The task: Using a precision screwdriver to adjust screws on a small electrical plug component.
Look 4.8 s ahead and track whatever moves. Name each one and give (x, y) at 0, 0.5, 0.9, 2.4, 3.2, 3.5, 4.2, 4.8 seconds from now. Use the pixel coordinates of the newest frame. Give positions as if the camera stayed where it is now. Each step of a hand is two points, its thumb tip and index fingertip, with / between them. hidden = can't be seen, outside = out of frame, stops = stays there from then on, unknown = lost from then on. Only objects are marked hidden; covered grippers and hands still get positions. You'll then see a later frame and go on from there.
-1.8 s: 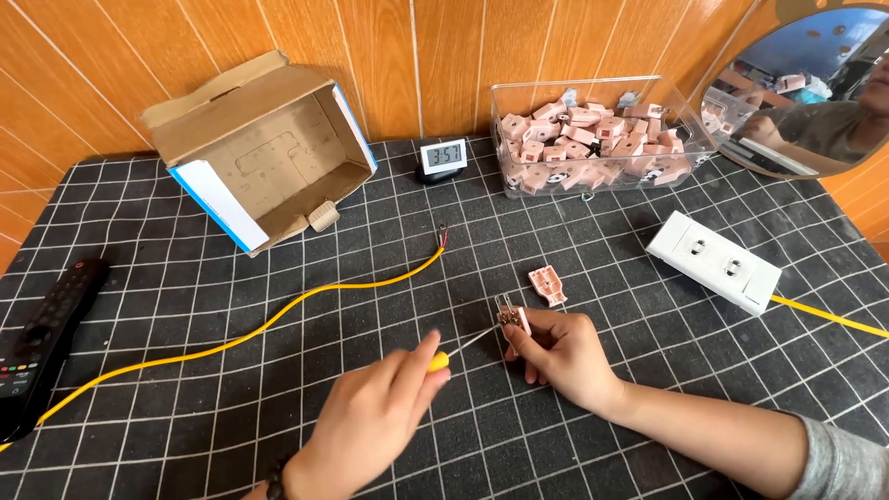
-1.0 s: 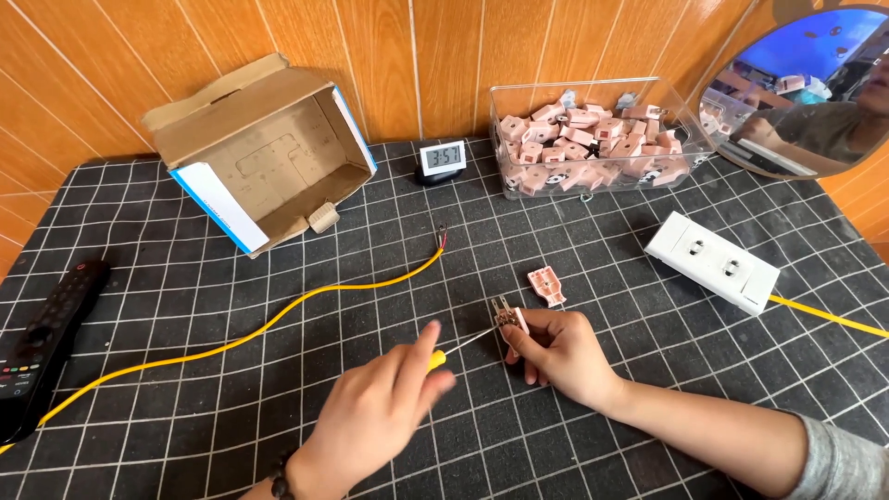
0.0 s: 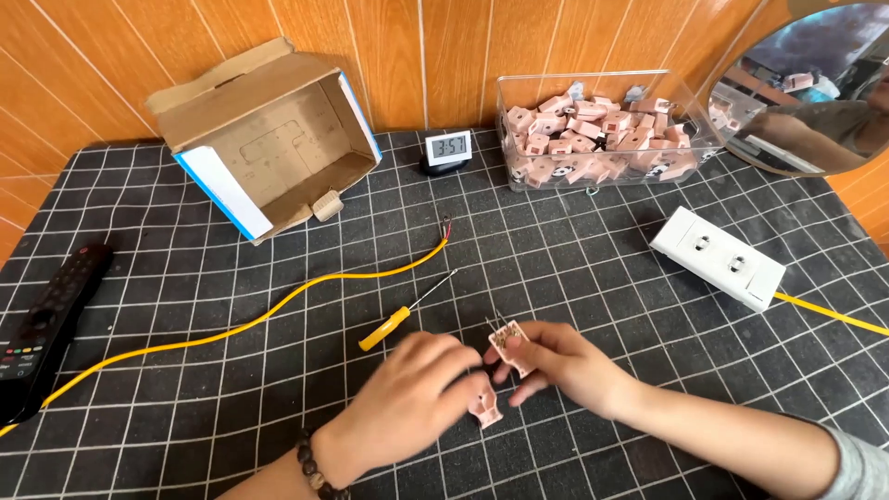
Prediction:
pink two-pin plug: (511, 344) (514, 338) (522, 323) (499, 361) (525, 313) (521, 311) (486, 347) (481, 354)
pink plug cover: (483, 403) (483, 410) (488, 411) (492, 362) (523, 314) (519, 312) (481, 347) (478, 355)
left hand: (469, 381)/(466, 367) (473, 398)/(475, 404) (489, 430)/(490, 385) (490, 387)/(488, 372) (478, 380)/(505, 351) (484, 398)/(497, 384) (475, 373)/(485, 360) (477, 369)/(466, 313)
right hand: (507, 338)/(488, 361) (512, 331)/(495, 354) (522, 315)/(506, 342) (515, 351)/(477, 370) (523, 324)/(503, 310) (520, 322)/(503, 312) (490, 376)/(477, 357) (489, 386)/(474, 366)

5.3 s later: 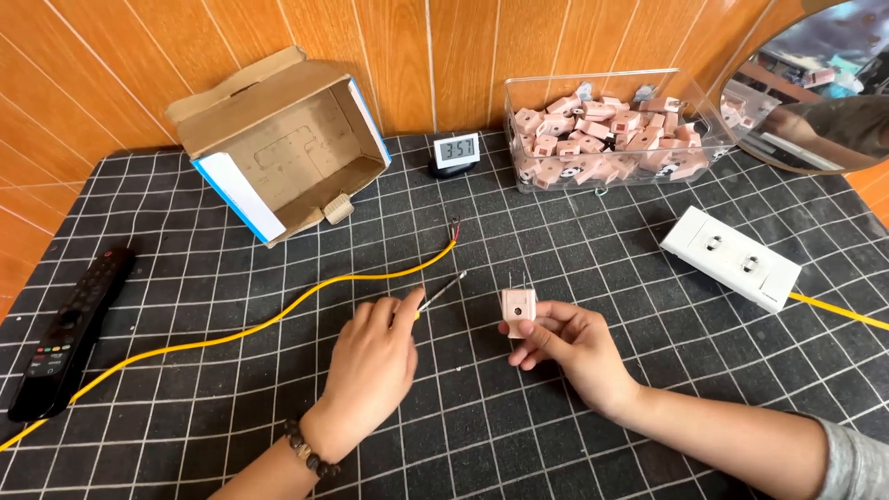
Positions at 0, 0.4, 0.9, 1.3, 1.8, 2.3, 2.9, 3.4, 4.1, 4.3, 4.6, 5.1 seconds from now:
yellow-handled screwdriver: (420, 310) (451, 330) (445, 355) (461, 347) (443, 347) (450, 350) (451, 360) (442, 348) (445, 344) (462, 339) (449, 341) (442, 322)
left hand: (411, 335)/(420, 288) (435, 350)/(441, 327) (434, 362)/(440, 349) (447, 377)/(446, 363) (439, 363)/(434, 335) (449, 377)/(448, 354) (455, 381)/(456, 358) (449, 374)/(439, 328) (430, 358)/(454, 338) (450, 365)/(453, 357) (446, 352)/(447, 340) (438, 339)/(444, 318)
right hand: (521, 329)/(507, 322) (520, 331)/(505, 321) (522, 334)/(509, 322) (515, 341)/(509, 322) (514, 342)/(507, 325) (513, 341)/(505, 323) (511, 341)/(503, 327) (511, 340)/(502, 325) (513, 338)/(503, 328) (514, 336)/(504, 326) (515, 333)/(506, 321) (529, 315)/(521, 308)

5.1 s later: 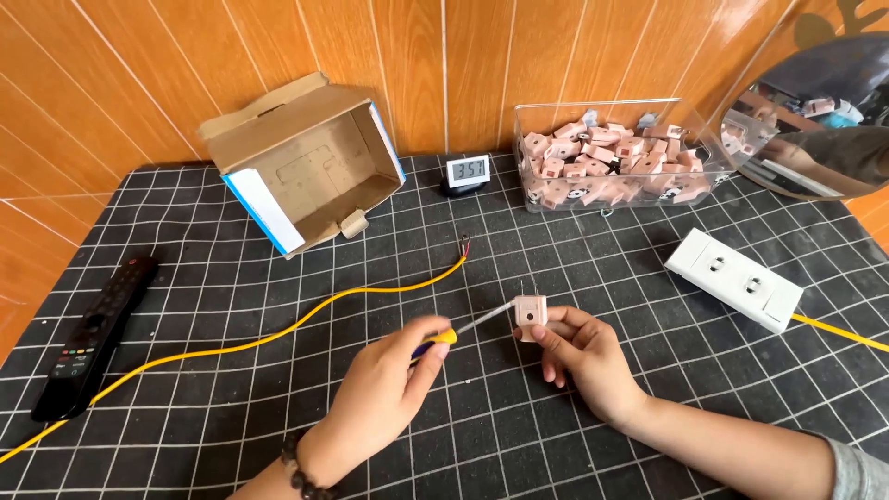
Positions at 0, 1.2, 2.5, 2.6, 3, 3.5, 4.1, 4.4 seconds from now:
yellow-handled screwdriver: (450, 335) (437, 332) (426, 352) stops
pink two-pin plug: (531, 314) (530, 316) (368, 167) stops
left hand: (446, 352)/(451, 331) (437, 350)/(437, 324) (352, 175)/(340, 136) (370, 179)/(363, 151) (542, 154)/(537, 166) (542, 135)/(541, 149) (497, 391)/(524, 355) (423, 365)/(442, 314)
right hand: (534, 331)/(526, 324) (527, 339)/(529, 328) (510, 388)/(500, 367) (509, 387)/(499, 367) (508, 387)/(498, 384) (504, 383)/(499, 385) (533, 327)/(492, 335) (532, 335)/(494, 318)

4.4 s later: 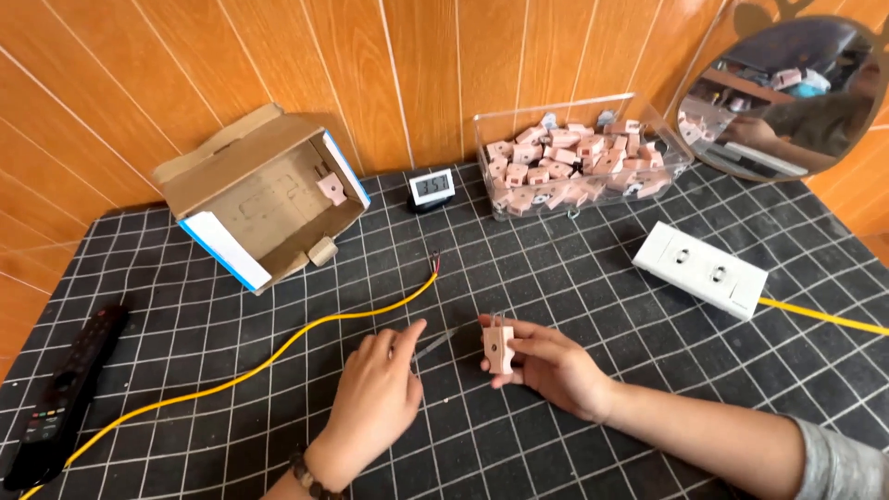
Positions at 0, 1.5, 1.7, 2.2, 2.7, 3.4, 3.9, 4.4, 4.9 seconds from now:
yellow-handled screwdriver: (414, 357) (442, 352) (447, 351) (454, 361) (447, 350) (441, 339) (436, 334) (437, 349) (438, 352)
pink two-pin plug: (497, 349) (517, 317) (517, 314) (525, 311) (527, 308) (524, 313) (518, 316) stops
left hand: (412, 375)/(426, 323) (434, 364)/(439, 348) (435, 366)/(442, 347) (445, 366)/(458, 361) (424, 339)/(447, 340) (436, 351)/(436, 311) (425, 342)/(436, 320) (424, 345)/(440, 339) (420, 340)/(438, 350)
right hand: (513, 335)/(477, 321) (532, 311)/(496, 307) (533, 309)/(511, 304) (531, 325)/(526, 318) (532, 330)/(535, 316) (528, 332)/(539, 326) (523, 336)/(528, 329) (521, 331)/(525, 327) (518, 329)/(525, 328)

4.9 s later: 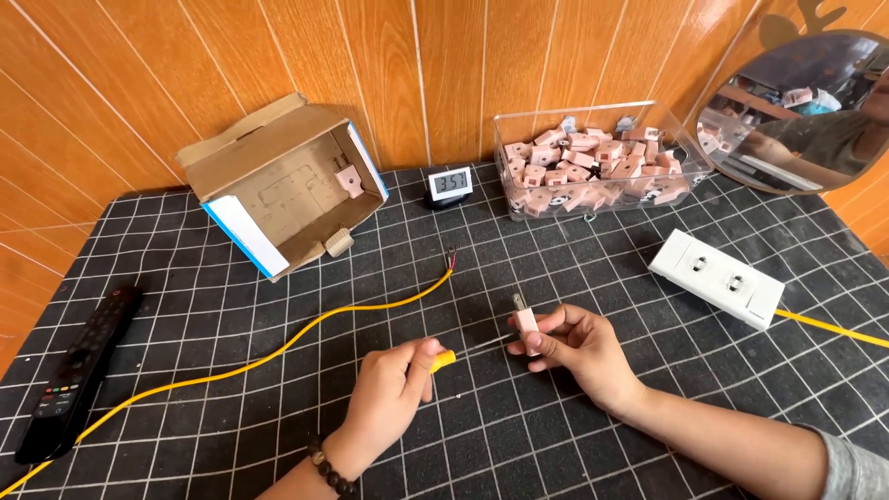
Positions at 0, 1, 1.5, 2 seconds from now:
left hand: (431, 343)/(448, 354) (445, 359)/(449, 333) (445, 354)/(452, 339) (439, 349)/(449, 352)

